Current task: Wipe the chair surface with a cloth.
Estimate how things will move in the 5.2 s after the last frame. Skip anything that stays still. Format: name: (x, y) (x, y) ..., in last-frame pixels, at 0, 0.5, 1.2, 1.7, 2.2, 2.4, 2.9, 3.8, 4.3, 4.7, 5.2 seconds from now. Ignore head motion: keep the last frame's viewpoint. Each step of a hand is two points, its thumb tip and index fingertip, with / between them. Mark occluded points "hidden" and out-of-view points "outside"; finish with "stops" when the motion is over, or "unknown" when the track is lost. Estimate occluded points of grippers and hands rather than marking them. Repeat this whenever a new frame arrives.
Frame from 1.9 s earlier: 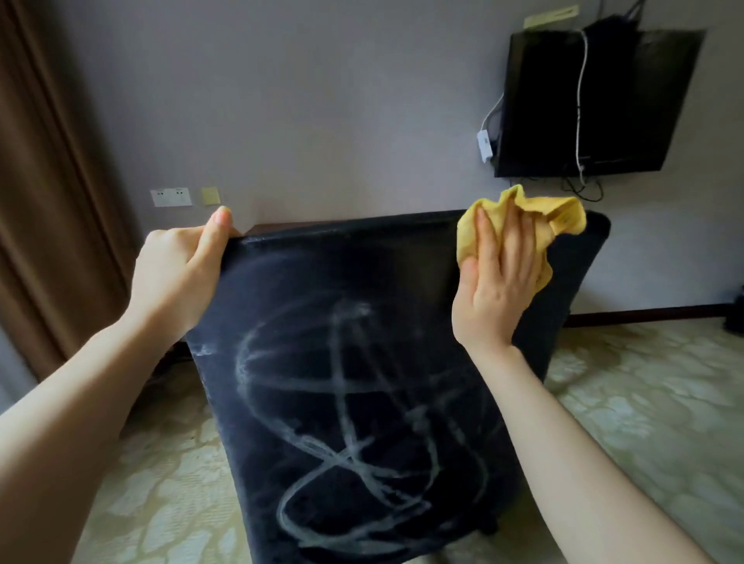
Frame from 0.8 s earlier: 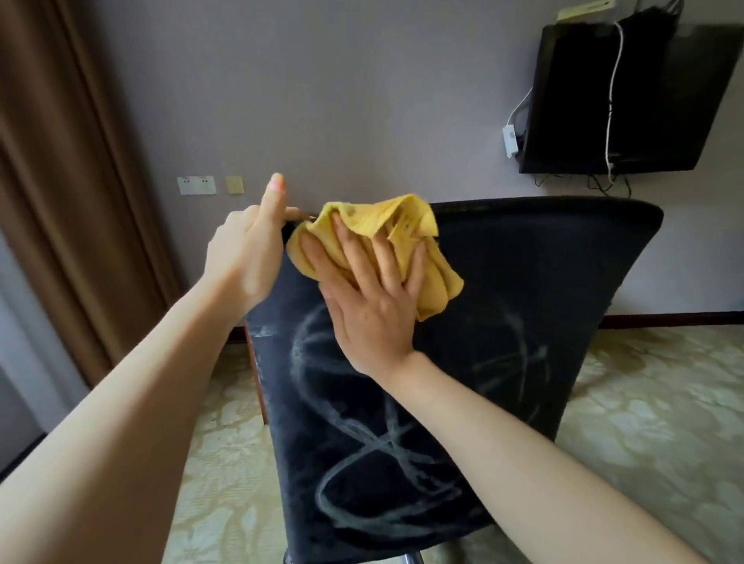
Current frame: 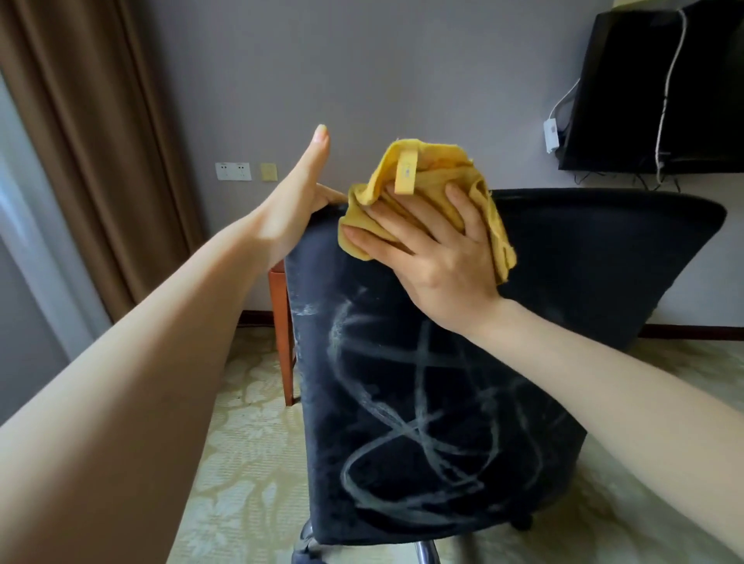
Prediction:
yellow cleaning cloth: (424, 209) (421, 312) (338, 308) (385, 312) (344, 307) (406, 340) (464, 235) (464, 355) (488, 222) (440, 313) (530, 296)
black swivel office chair: (465, 355) (468, 357) (456, 349) (460, 352) (461, 347) (467, 349) (465, 347) (458, 355) (447, 348) (446, 348) (433, 351)
left hand: (336, 137)/(383, 232) (330, 144)/(368, 225) (259, 149)/(334, 215) (271, 177)/(329, 209) (295, 186)/(320, 228) (317, 211)/(314, 235) (307, 209)/(312, 231) (429, 203)/(424, 178) (420, 195)/(420, 191) (422, 195)/(404, 197) (415, 204)/(405, 192)
right hand: (387, 224)/(352, 212) (411, 329)/(379, 319) (332, 329)/(301, 319) (378, 320)/(345, 327) (339, 318)/(305, 308) (400, 349)/(372, 344) (438, 250)/(405, 245) (447, 365)/(431, 365) (432, 243)/(416, 227) (419, 322)/(393, 313) (503, 309)/(479, 309)

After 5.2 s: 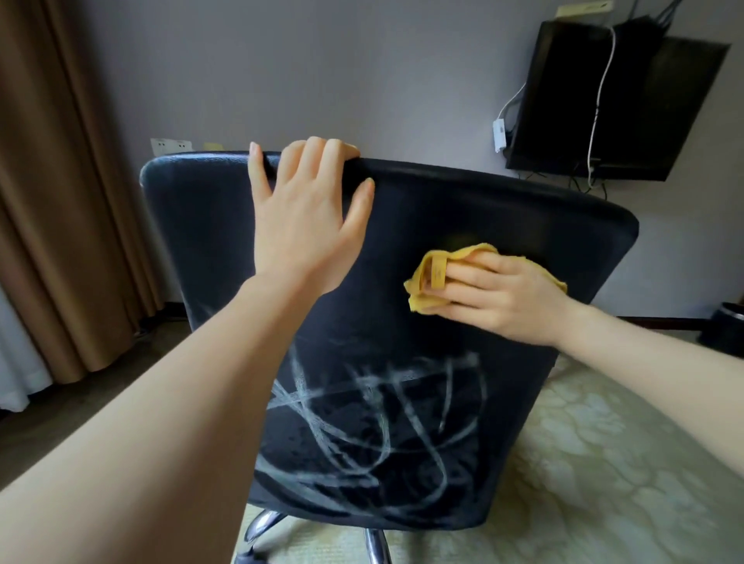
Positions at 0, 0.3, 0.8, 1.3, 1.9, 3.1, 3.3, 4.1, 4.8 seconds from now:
yellow cleaning cloth: (474, 277) (444, 215) (436, 349) (508, 264) (394, 274) (447, 304) (459, 361) (546, 291) (563, 287)
left hand: (359, 174)/(349, 163) (359, 188)/(349, 152) (372, 218)/(373, 146) (359, 205)/(364, 145) (307, 187)/(301, 139) (350, 242)/(405, 153) (347, 246)/(404, 156) (353, 246)/(397, 157) (352, 249)/(395, 158)
right hand: (449, 290)/(426, 290) (405, 239)/(385, 234) (423, 357)/(406, 360) (484, 274)/(456, 277) (364, 285)/(349, 283) (417, 314)/(394, 304) (436, 370)/(423, 368) (547, 300)/(516, 284) (542, 291)/(543, 256)

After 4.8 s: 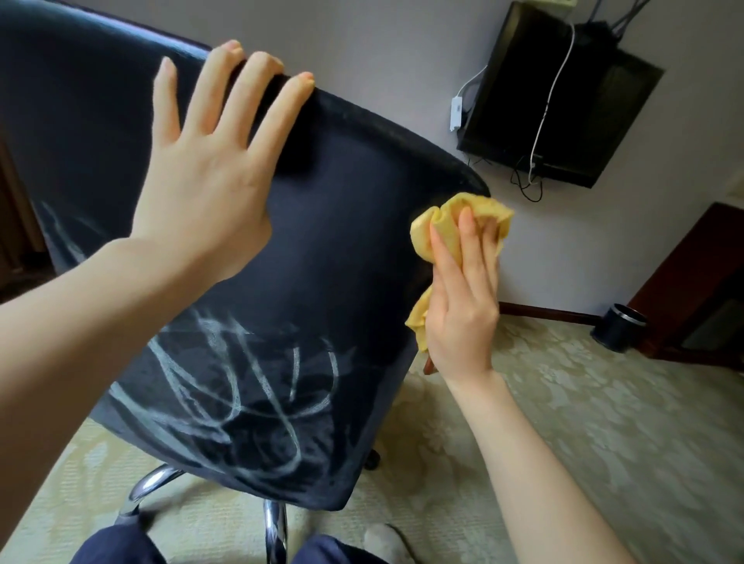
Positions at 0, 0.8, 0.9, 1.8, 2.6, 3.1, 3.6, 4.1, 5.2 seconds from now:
yellow cleaning cloth: (459, 256) (438, 196) (452, 216) (340, 172) (391, 185) (303, 323) (397, 290) (263, 251) (338, 260)
black swivel office chair: (256, 267) (252, 281) (248, 282) (255, 287) (261, 278) (277, 256) (293, 253) (295, 248) (304, 258)
left hand: (230, 178)/(285, 69) (225, 193)/(280, 76) (227, 195)/(282, 78) (183, 157)/(231, 60) (160, 278)/(172, 153) (182, 325)/(196, 219) (187, 301)/(208, 219) (149, 293)/(148, 203) (210, 323)/(233, 223)
right hand: (441, 259)/(444, 221) (438, 159)/(446, 129) (462, 185)/(471, 150) (279, 80)/(293, 66) (358, 206)/(313, 180) (276, 340)/(248, 321) (389, 306)/(359, 305) (246, 269)/(201, 243) (324, 280)/(293, 280)

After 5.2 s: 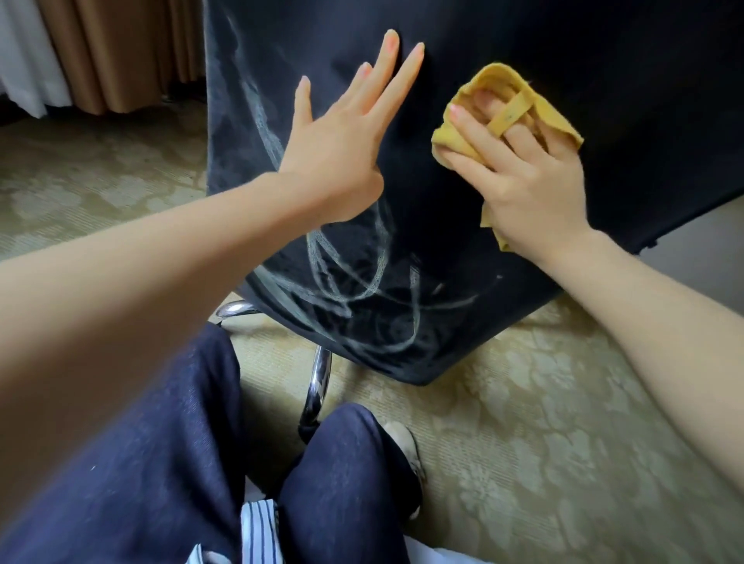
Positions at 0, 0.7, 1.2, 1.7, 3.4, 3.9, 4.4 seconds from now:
yellow cleaning cloth: (506, 134) (474, 275) (436, 298) (391, 271) (391, 270) (418, 271) (428, 269)
black swivel office chair: (448, 134) (432, 159) (441, 134) stops
left hand: (347, 158)/(414, 35) (339, 160)/(395, 55) (400, 275)/(411, 251) (390, 209)/(392, 218) (409, 256)/(409, 225) (429, 221)/(450, 246) (442, 192)/(462, 222)
right hand: (476, 155)/(442, 143) (459, 286)/(437, 278) (445, 256)/(418, 235) (432, 261)/(423, 237) (427, 255)/(411, 240) (426, 257)/(452, 235) (444, 250)/(457, 239)

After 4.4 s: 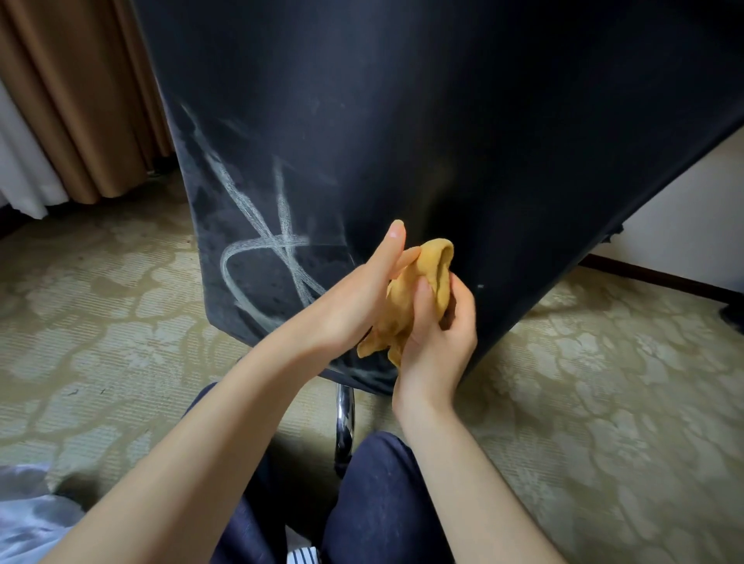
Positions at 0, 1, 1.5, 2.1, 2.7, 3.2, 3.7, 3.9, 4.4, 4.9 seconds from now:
yellow cleaning cloth: (413, 297) (369, 274) (393, 329) (477, 275) (430, 178) (453, 283) (509, 193) (448, 205) (452, 320) (498, 216)
black swivel office chair: (407, 157) (407, 157) (407, 157) (407, 157) (407, 157) (397, 163) (399, 153) (391, 164) (389, 173) (393, 164)
left hand: (406, 227)/(436, 246) (281, 197)/(274, 150) (377, 323)/(368, 292) (363, 268)/(355, 238) (330, 249)/(319, 183) (349, 259)/(342, 167) (319, 259)/(343, 168) (307, 258)/(341, 170) stops
right hand: (424, 275)/(435, 262) (358, 280)/(346, 287) (402, 304)/(404, 288) (482, 251)/(509, 240) (398, 186)/(378, 182) (437, 296)/(430, 303) (474, 207)/(461, 214) (410, 216)/(406, 225) (438, 332)/(438, 340) (464, 235)/(455, 240)

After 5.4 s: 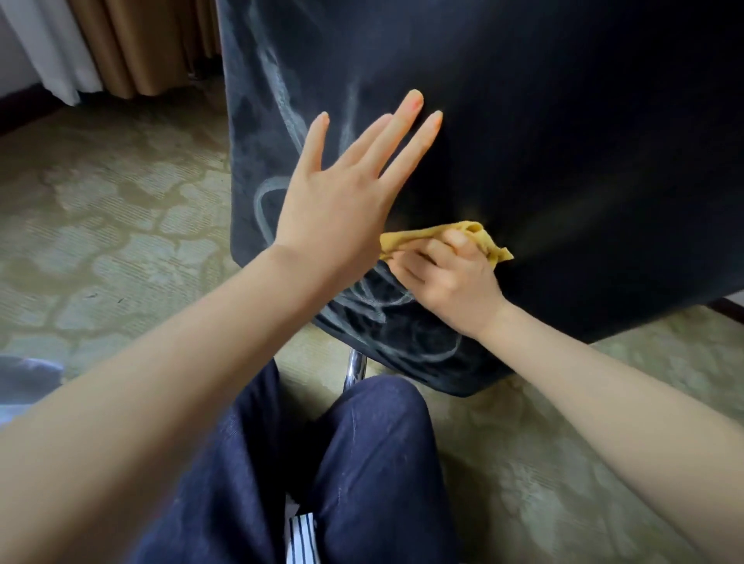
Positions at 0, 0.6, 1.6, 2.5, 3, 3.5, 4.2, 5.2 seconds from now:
yellow cleaning cloth: (444, 242) (494, 253) (308, 98) outside (248, 20) (327, 176) outside (298, 89)
black swivel office chair: (465, 140) (477, 132) (446, 86) (467, 74) (430, 91) (465, 91) (472, 82) (482, 106)
left hand: (360, 206)/(435, 101) (374, 207)/(428, 113) (219, 94)/(242, 10) (222, 133)/(250, 46) (220, 162)/(223, 65) (229, 175)/(237, 96) (233, 192)/(247, 118) (209, 185)/(218, 103)
right hand: (411, 250)/(407, 255) (465, 265)/(455, 269) (303, 89)/(304, 133) outside (214, 15)/(213, 39) (310, 180)/(312, 201) outside (275, 101)/(288, 133)

